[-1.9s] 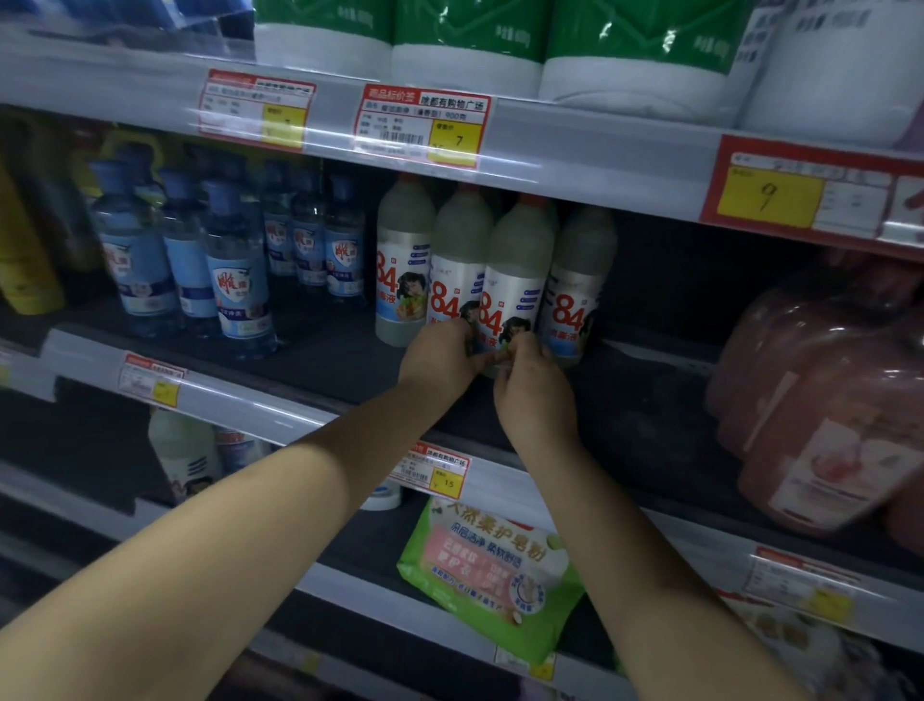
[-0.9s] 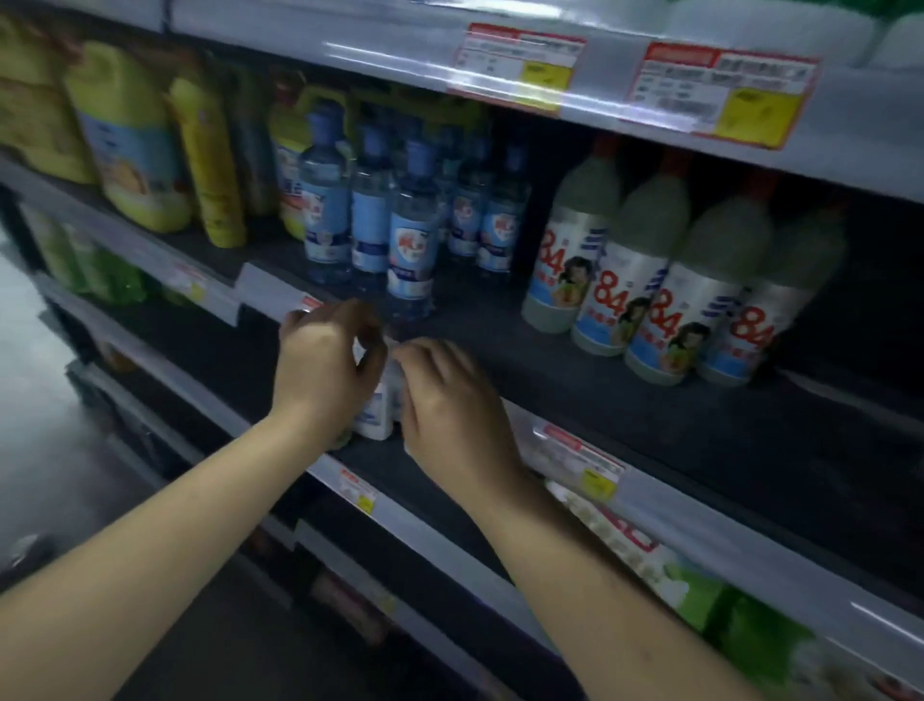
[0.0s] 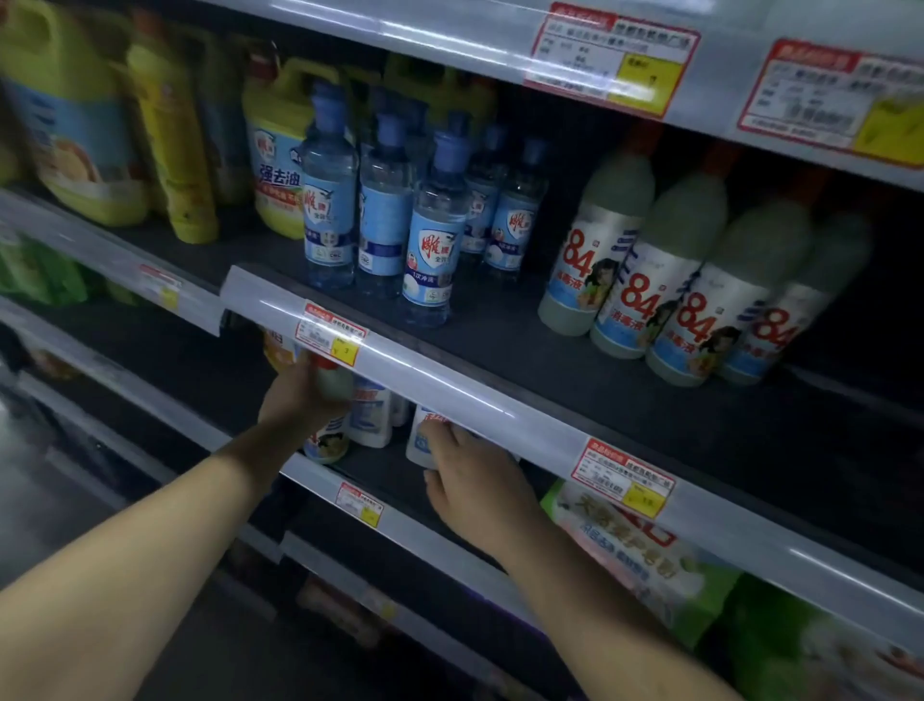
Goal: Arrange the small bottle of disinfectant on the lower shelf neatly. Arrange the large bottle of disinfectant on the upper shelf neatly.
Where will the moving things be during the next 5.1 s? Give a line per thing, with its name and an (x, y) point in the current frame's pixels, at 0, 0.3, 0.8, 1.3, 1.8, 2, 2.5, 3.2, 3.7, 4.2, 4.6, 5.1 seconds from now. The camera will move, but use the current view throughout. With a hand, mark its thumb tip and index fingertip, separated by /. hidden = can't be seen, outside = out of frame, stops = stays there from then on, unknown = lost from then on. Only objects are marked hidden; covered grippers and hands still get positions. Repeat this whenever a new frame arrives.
small red-capped 84 disinfectant bottle: (331, 405) (339, 432) (446, 478) (810, 372) (894, 391) (873, 383) (824, 343) (801, 324) (800, 322) (850, 348) stops
left hand: (358, 404)/(326, 360) (360, 457)/(344, 396) (475, 503)/(469, 374) (891, 452)/outside outside outside (795, 410)/(779, 350) (761, 426)/(765, 389) (751, 408)/(763, 369) outside unknown
right hand: (425, 505)/(423, 457) (425, 463)/(416, 424) (394, 523)/(423, 430) (647, 436)/(690, 356) (758, 447)/(808, 379) (764, 432)/(804, 377) (765, 399)/(807, 385) (756, 393)/(779, 383) (752, 398)/(771, 376) outside unknown

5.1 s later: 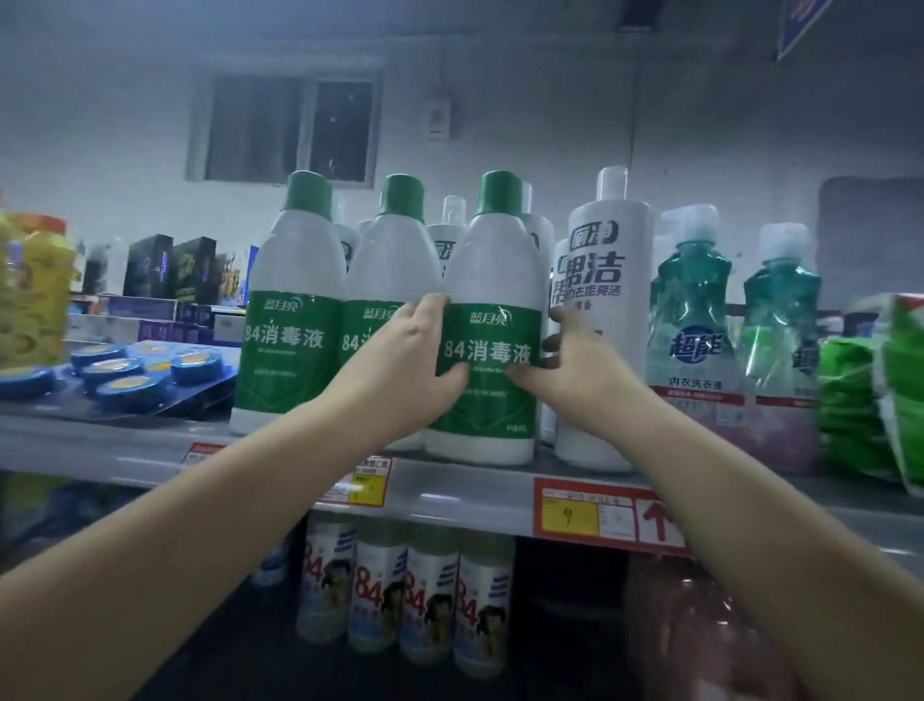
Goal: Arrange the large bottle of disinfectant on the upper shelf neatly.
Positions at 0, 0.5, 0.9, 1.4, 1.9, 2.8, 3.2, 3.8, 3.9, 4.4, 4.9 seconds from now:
large white and green 84 disinfectant bottle: (489, 325) (495, 315) (548, 198) (742, 220) (786, 342) (770, 342) stops
large white and green 84 disinfectant bottle: (390, 306) (390, 306) (390, 306) (390, 306) (390, 306) (390, 306) (392, 315) (412, 254) (430, 214) (683, 162) outside
left hand: (471, 356)/(455, 295) (480, 360)/(462, 303) (527, 292)/(498, 187) (724, 278)/(704, 181) (778, 379)/(748, 299) (505, 331)/(509, 239) (399, 347)/(354, 297) (392, 319)/(376, 243) (412, 297)/(396, 206) (651, 289)/(640, 158) outside
right hand: (494, 362)/(525, 320) (459, 349)/(491, 337) (506, 288)/(566, 227) (702, 296)/(706, 252) (749, 391)/(758, 352) (554, 267)/(577, 216) (387, 341)/(421, 321) (379, 327)/(389, 316) (398, 299)/(413, 283) (635, 269)/(662, 235) outside

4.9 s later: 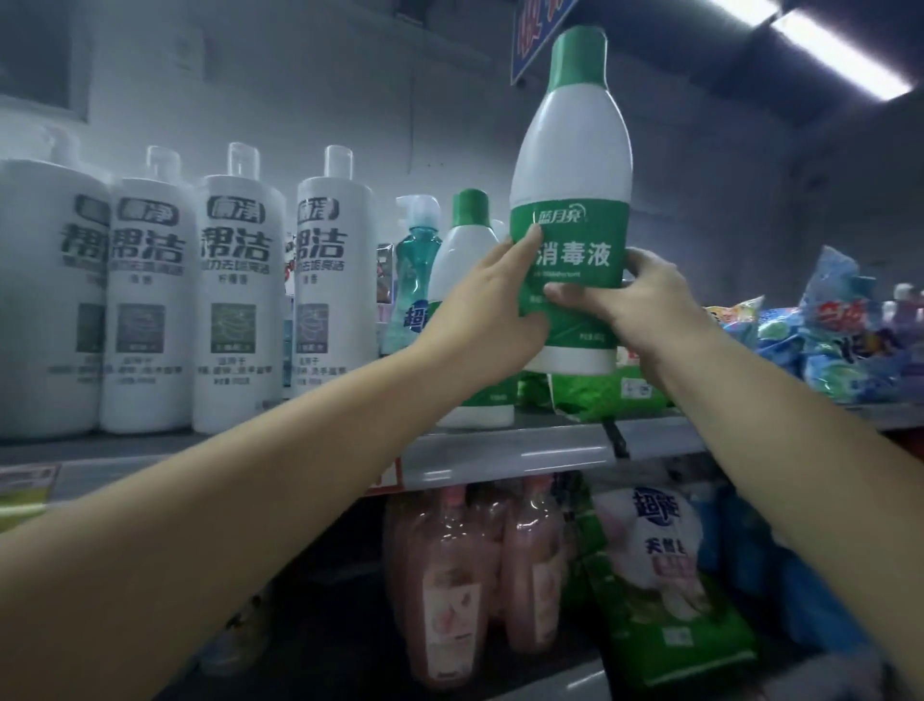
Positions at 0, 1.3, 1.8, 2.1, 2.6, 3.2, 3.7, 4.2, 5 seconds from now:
large white and green 84 disinfectant bottle: (572, 205) (540, 309) (540, 310) (512, 301) stops
large white and green 84 disinfectant bottle: outside outside outside outside outside outside outside (306, 228) (376, 246)
left hand: (533, 303)/(541, 204) (545, 368)/(544, 331) (540, 354)/(552, 304) (500, 347)/(516, 267) (269, 368)/(278, 259) outside (72, 308)/outside (333, 312)/(266, 206) (288, 315)/(195, 278)
right hand: (536, 288)/(564, 256) (545, 365)/(553, 344) (543, 321)/(575, 296) (495, 311)/(523, 253) (260, 338)/(248, 254) (33, 362)/(47, 263) (111, 300)/(144, 231) (239, 252)/(259, 223) (338, 251)/(350, 235)

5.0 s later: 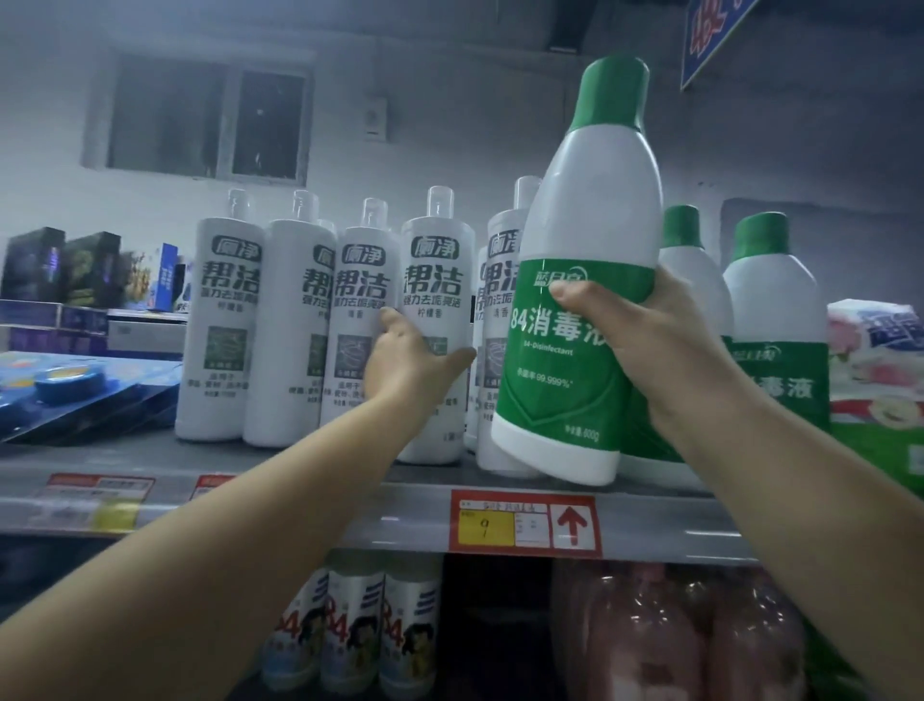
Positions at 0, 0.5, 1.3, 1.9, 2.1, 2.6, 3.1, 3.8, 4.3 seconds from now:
large white and green 84 disinfectant bottle: (582, 278) (489, 277) (373, 295) (376, 295) (414, 259) (603, 251) (603, 299) (487, 311) (486, 312)
tall white toilet cleaner bottle with green square: (435, 332) (365, 322) (198, 315) (193, 313) (183, 313) stops
tall white toilet cleaner bottle with purple square: (505, 335) (505, 335) (505, 335) (505, 335) (505, 335) (513, 332) (497, 333) (280, 317) (259, 314)
left hand: (472, 347)/(393, 311) (402, 328)/(346, 303) (234, 325)/(187, 292) (246, 313)/(119, 236) (354, 336)/(301, 261) (552, 372)/(505, 321) (542, 357)/(484, 319) (335, 342)/(266, 294) (328, 351)/(217, 253)
right hand: (547, 285)/(555, 267) (467, 293)/(474, 272) (365, 311)/(373, 299) (370, 304)/(378, 297) (409, 269)/(419, 262) (591, 248)/(591, 242) (581, 300)/(587, 285) (477, 311)/(487, 297) (476, 309)/(486, 300)

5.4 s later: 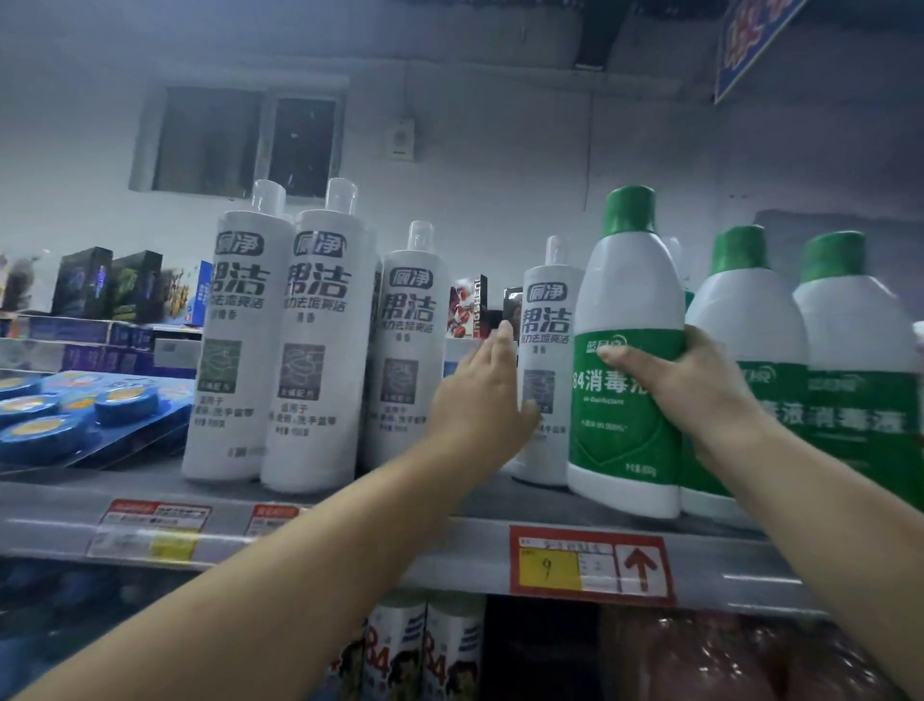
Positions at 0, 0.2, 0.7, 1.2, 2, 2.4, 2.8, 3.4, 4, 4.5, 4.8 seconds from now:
large white and green 84 disinfectant bottle: (628, 350) (635, 352) (632, 360) (632, 362) (550, 367) (546, 364) (546, 362) (531, 366) (502, 366) (493, 365) (486, 366)
tall white toilet cleaner bottle with purple square: (546, 364) (546, 364) (552, 364) (513, 355) (426, 348) (412, 344) stops
left hand: (537, 393)/(507, 309) (580, 389)/(505, 318) (583, 381)/(530, 362) (552, 376)/(481, 336) (465, 389)/(397, 270) (454, 387)/(396, 285) (430, 386)/(419, 293) (490, 407)/(495, 400) (491, 435)/(489, 367) (506, 456)/(495, 378) (515, 459)/(496, 378)
right hand: (593, 345)/(613, 333) (601, 344)/(621, 337) (599, 353)/(613, 355) (600, 346)/(623, 348) (533, 366)/(540, 356) (533, 378)/(532, 361) (539, 377)/(541, 356) (519, 419)/(532, 384) (499, 412)/(503, 392) (497, 420)/(496, 415) (503, 433)/(493, 420)

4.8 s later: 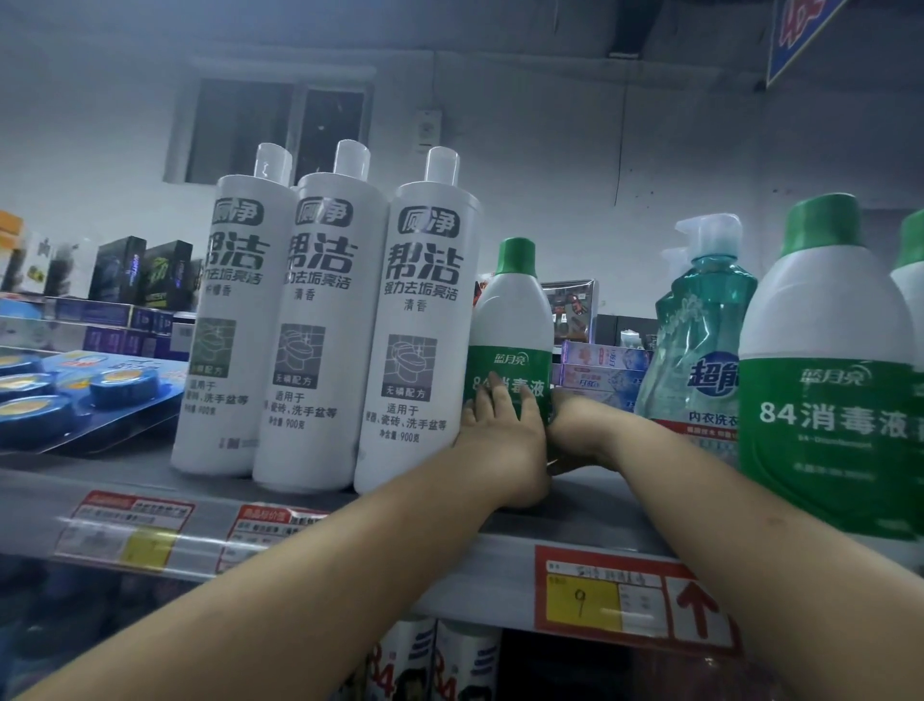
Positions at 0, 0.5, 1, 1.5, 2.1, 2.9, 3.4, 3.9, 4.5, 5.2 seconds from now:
large white and green 84 disinfectant bottle: (827, 369) (827, 369) (827, 369) (780, 369) (609, 359) (600, 364) (595, 366) (595, 363) (599, 365) (605, 368)
large white and green 84 disinfectant bottle: (912, 347) (912, 347) (912, 347) (912, 347) (912, 347) (912, 347) (912, 347) (912, 347) (912, 347) outside
left hand: (539, 464)/(520, 372) (598, 442)/(572, 339) (784, 409)/(750, 371) (785, 400)/(708, 367) (608, 416)/(571, 377) (590, 440)/(557, 390) (575, 425)/(554, 391) (581, 466)/(558, 420) (593, 413)/(592, 418) outside/(906, 452)
right hand: (526, 434)/(515, 419) (573, 369)/(576, 342) (855, 367)/outside (778, 407)/(816, 420) (598, 449)/(632, 408) (604, 451)/(633, 404) (616, 438)/(620, 401) (626, 453)/(614, 438) (608, 462)/(618, 459) outside

